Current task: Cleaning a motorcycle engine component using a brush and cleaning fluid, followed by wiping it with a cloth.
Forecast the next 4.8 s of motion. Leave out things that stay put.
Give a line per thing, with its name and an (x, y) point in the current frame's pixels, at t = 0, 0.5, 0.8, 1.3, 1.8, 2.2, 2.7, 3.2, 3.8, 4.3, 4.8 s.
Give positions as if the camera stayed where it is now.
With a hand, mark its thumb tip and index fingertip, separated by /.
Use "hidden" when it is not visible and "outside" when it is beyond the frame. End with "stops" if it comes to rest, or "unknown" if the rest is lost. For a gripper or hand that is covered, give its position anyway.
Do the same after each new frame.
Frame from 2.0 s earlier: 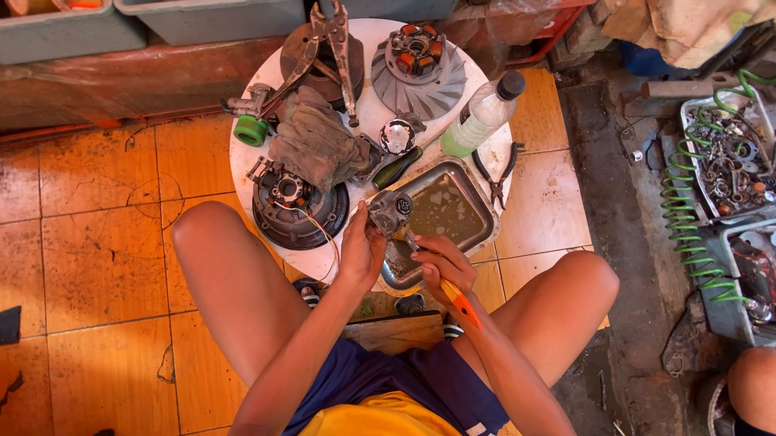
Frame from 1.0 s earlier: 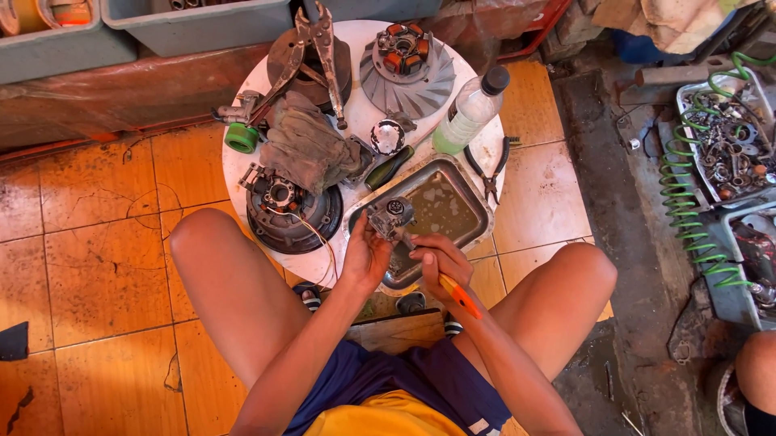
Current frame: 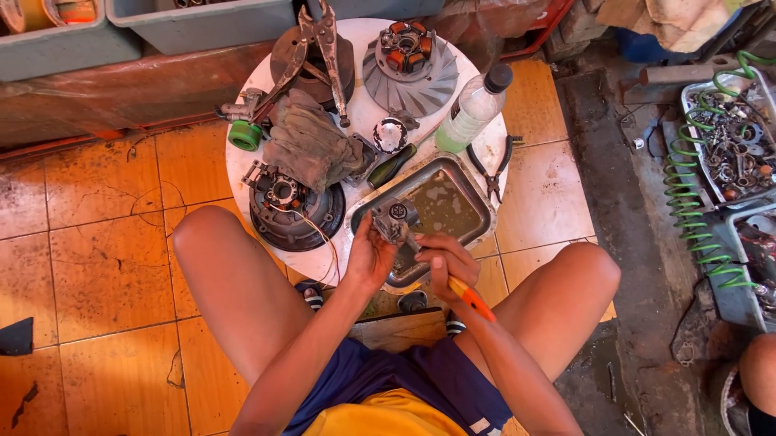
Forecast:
small grey metal engine part: (393, 220) (396, 223) (401, 229) (409, 232) (415, 234) (416, 232) (417, 234) (410, 235) (408, 230) stops
orange-handled paintbrush: (451, 281) (470, 247) (482, 237) (482, 230) (478, 232) (478, 231) (475, 246) (468, 243) (470, 245) (485, 228) (487, 233)
left hand: (370, 209)/(385, 208) (372, 208)/(389, 208) (380, 211)/(398, 212) (389, 222)/(406, 235) (401, 228)/(410, 250) (406, 227)/(411, 249) (403, 226)/(412, 247) (393, 219)/(399, 248) (387, 214)/(404, 242) (389, 218)/(404, 245) (387, 208)/(403, 220)
right hand: (437, 254)/(419, 259) (462, 222)/(438, 239) (479, 212)/(451, 232) (475, 209)/(452, 232) (469, 210)/(448, 230) (467, 210)/(446, 233) (453, 225)/(439, 239) (449, 222)/(437, 246) (452, 222)/(435, 245) (478, 209)/(454, 233) (474, 212)/(451, 239)

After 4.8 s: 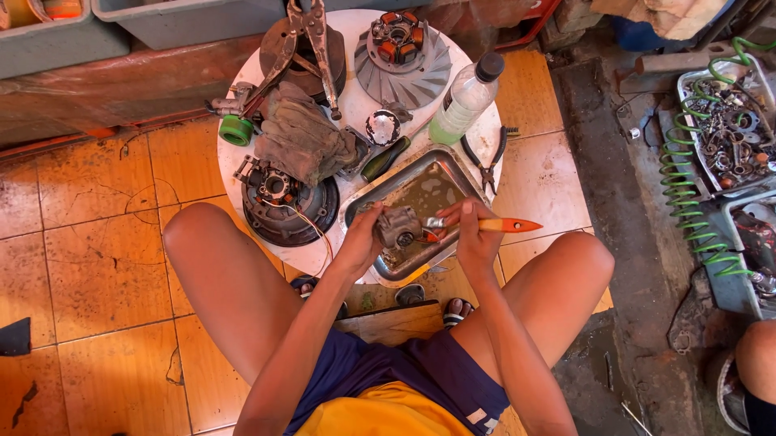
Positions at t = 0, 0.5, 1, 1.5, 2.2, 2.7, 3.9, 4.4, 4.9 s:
small grey metal engine part: (399, 226) (393, 224) (389, 220) (382, 215) (386, 220) (382, 226) (382, 224) (383, 226) (384, 231)
orange-handled paintbrush: (480, 224) (469, 250) (457, 240) (454, 247) (463, 240) (465, 226) stops
left hand: (381, 202)/(398, 214) (376, 201)/(388, 203) (367, 203)/(385, 204) (356, 199)/(373, 199) (367, 204)/(382, 202) (370, 203)/(388, 208) (368, 204)/(382, 211) stops
right hand: (467, 203)/(445, 231) (447, 229)/(432, 243) (441, 220)/(428, 234) (438, 229)/(423, 233) (455, 220)/(433, 234) (475, 205)/(443, 228) (460, 201)/(440, 226) (464, 205)/(439, 229) (452, 202)/(432, 233)

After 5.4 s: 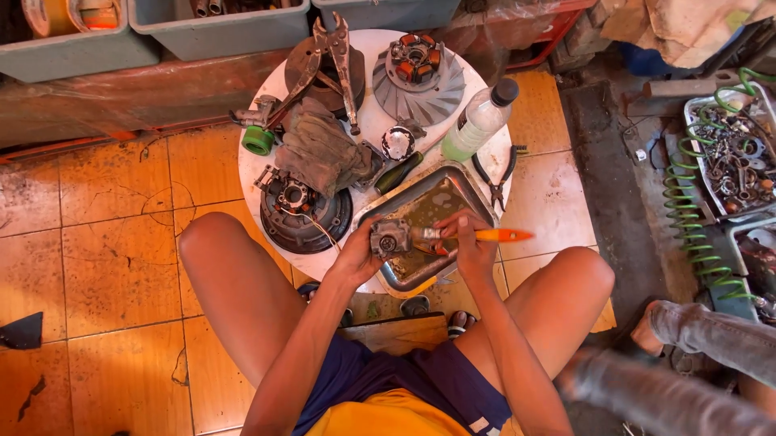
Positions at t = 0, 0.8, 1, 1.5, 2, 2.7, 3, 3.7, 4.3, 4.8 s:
small grey metal engine part: (389, 237) (396, 245) (399, 248) (392, 237) (398, 235) (394, 231) (393, 232) (392, 235) (398, 236) (406, 240)
orange-handled paintbrush: (470, 235) (472, 238) (474, 239) (466, 250) (454, 278) (456, 275) (455, 276) (472, 251) (462, 265) (459, 264)
left hand: (380, 213)/(392, 223) (390, 221)/(401, 230) (393, 224)/(403, 232) (379, 216)/(392, 224) (381, 217)/(393, 214) (372, 210)/(389, 212) (373, 211)/(389, 212) (377, 216)/(389, 221) (374, 215)/(395, 220) (382, 223)/(399, 250)
right hand: (460, 216)/(443, 240) (470, 218)/(446, 245) (474, 219)/(449, 246) (464, 232)/(437, 253) (435, 259)/(426, 262) (446, 259)/(429, 261) (441, 262)/(428, 260) (470, 230)/(446, 251) (450, 247)/(433, 255) (438, 244)/(423, 259)

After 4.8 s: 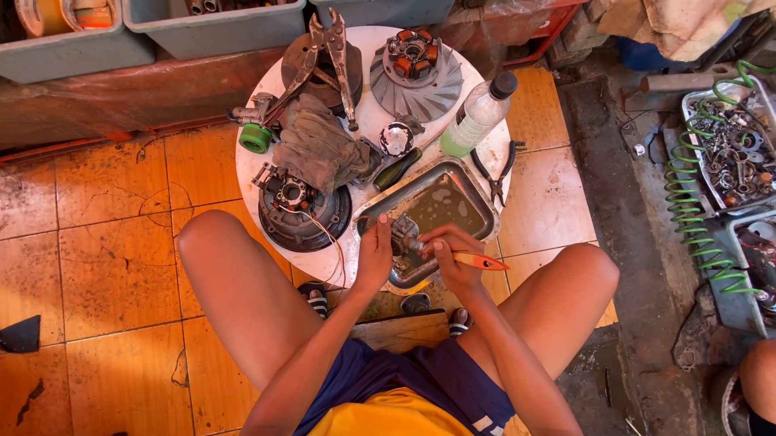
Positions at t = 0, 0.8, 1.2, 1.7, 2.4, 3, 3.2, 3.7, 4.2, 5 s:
orange-handled paintbrush: (457, 257) (465, 239) (466, 239) (471, 243) (460, 243) (458, 245) (451, 250) stops
right hand: (436, 237)/(421, 253) (451, 221)/(433, 242) (451, 218)/(435, 240) (460, 222)/(439, 246) (449, 221)/(431, 240) (451, 225)/(429, 248) (440, 229)/(422, 249) (434, 227)/(418, 249) (442, 224)/(423, 248) (436, 223)/(421, 243)

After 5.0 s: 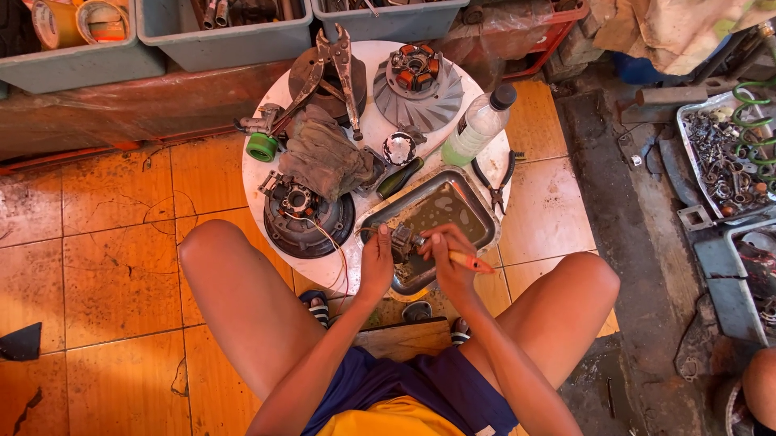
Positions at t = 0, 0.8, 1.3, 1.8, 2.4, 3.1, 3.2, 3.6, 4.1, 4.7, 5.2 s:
small grey metal engine part: (401, 241) (397, 242) (399, 243) (393, 239) (385, 244) (393, 252) (395, 253) (399, 256) (396, 236) (387, 227) (333, 210)
orange-handled paintbrush: (450, 254) (459, 247) (463, 271) (440, 297) (454, 269) (472, 245) (469, 246) (461, 245) (446, 240) (403, 263) (403, 263)
left hand: (380, 229)/(396, 250) (370, 231)/(388, 250) (381, 227)/(398, 228) (375, 221)/(393, 224) (371, 223)/(382, 228) (384, 227)/(394, 236) (387, 226)/(396, 237) (385, 224)/(398, 245) (380, 222)/(387, 247) (371, 221)/(381, 249) (311, 216)/(328, 209)
right hand: (437, 232)/(423, 251) (453, 226)/(433, 249) (448, 252)/(431, 262) (420, 280)/(416, 278) (446, 256)/(427, 269) (463, 223)/(442, 250) (465, 222)/(440, 250) (447, 227)/(432, 254) (436, 225)/(434, 228) (426, 233)/(414, 222) (339, 184)/(354, 152)

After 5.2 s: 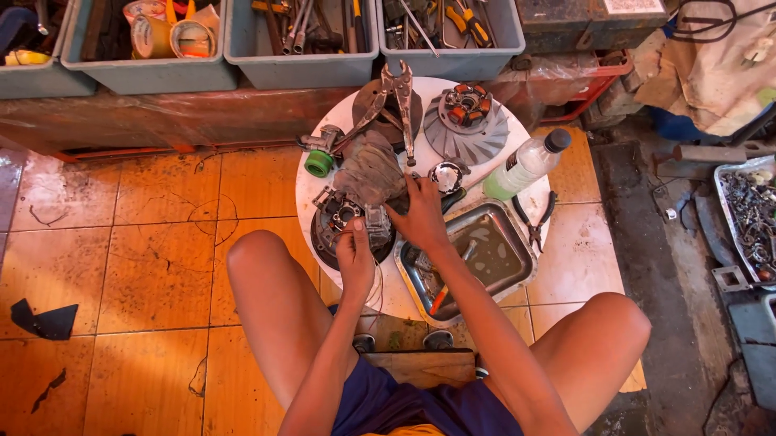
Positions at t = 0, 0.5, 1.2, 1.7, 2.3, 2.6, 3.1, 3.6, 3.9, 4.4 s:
small grey metal engine part: (377, 226) (350, 227) (362, 221) (394, 226) (434, 233) (455, 236) hidden hidden hidden hidden
dirty grey-brown rag: (370, 171) (376, 173) (516, 151) (448, 223) (471, 233) (583, 175) (463, 179) (450, 224) (459, 222) (524, 201)
left hand: (356, 230)/(372, 225) (320, 235)/(344, 233) (329, 222)/(361, 223) (426, 231)/(430, 222) (433, 224)/(454, 238) (431, 219)/(451, 239) (464, 181)/(492, 200) (484, 204)/(491, 221) (514, 216)/(502, 229) (456, 213)/(439, 222)
right hand: (388, 202)/(405, 174) (415, 192)/(410, 173) (567, 184)/(564, 166) (483, 258)/(477, 222) (512, 213)/(514, 199) (671, 120)/(672, 113) (485, 235)/(463, 219) (472, 258)/(494, 194) (490, 241)/(519, 201) (512, 212)/(543, 188)

